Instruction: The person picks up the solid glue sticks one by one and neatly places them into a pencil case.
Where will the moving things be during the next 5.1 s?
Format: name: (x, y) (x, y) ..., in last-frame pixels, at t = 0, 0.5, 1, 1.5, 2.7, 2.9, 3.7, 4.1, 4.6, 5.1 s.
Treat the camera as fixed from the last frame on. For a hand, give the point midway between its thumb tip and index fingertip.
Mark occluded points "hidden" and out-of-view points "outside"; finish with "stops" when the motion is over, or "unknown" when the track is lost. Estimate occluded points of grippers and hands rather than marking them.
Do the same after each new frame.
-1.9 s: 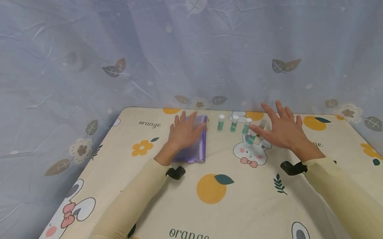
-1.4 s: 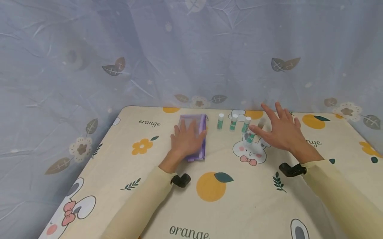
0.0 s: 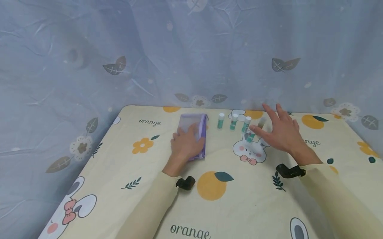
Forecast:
right hand: (257, 116) (263, 113) (261, 118) (262, 119) (254, 127) (253, 130) (250, 133) (250, 133) (250, 130) (247, 127)

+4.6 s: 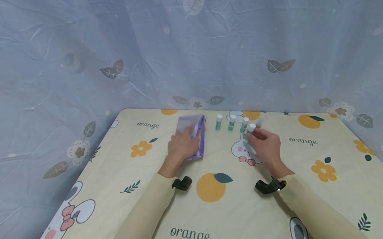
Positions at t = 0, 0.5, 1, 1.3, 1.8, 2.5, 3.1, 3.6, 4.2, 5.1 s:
green glue stick with white cap: (250, 131) (247, 130) (240, 129) (238, 128) (232, 129) (222, 129) (217, 130) (214, 132) (209, 135) (206, 137)
right hand: (248, 131) (245, 128) (239, 127) (237, 127) (231, 128) (221, 128) (216, 129) (212, 131) (208, 132) (204, 136)

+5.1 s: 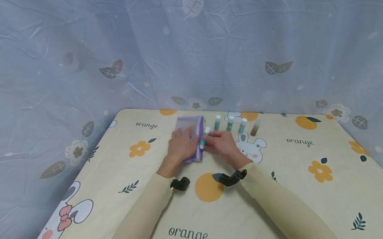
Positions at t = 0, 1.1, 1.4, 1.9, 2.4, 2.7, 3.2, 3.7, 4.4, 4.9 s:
right hand: (202, 136) (201, 136) (200, 137) (199, 137) (200, 136) (200, 136) (199, 138) (206, 135) (211, 132) (218, 131)

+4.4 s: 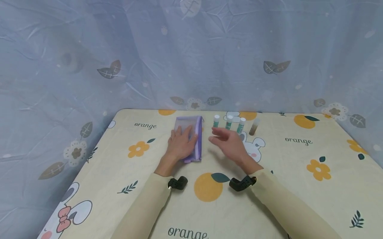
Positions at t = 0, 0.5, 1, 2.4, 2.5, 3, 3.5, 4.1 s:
right hand: (210, 132) (217, 131) (224, 127) (252, 112) (255, 110) (271, 102) (269, 104) (265, 106)

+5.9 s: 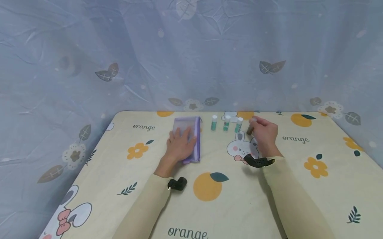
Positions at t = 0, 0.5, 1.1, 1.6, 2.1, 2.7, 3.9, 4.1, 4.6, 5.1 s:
brown glue stick with translucent cap: (251, 128) (251, 127) (251, 124) (250, 121) (250, 120) (253, 115) (239, 111) (236, 112) (228, 115) (219, 118)
right hand: (253, 118) (253, 118) (254, 113) (254, 110) (254, 109) (258, 102) (243, 97) (240, 98) (232, 101) (223, 106)

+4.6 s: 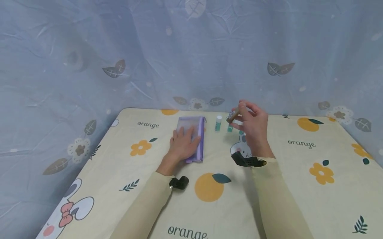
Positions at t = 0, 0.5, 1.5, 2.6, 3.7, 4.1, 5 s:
brown glue stick with translucent cap: (233, 116) (225, 119) (211, 131) (203, 136) hidden hidden hidden
right hand: (238, 102) (228, 106) (213, 121) (203, 133) (200, 135) (208, 126) (221, 112)

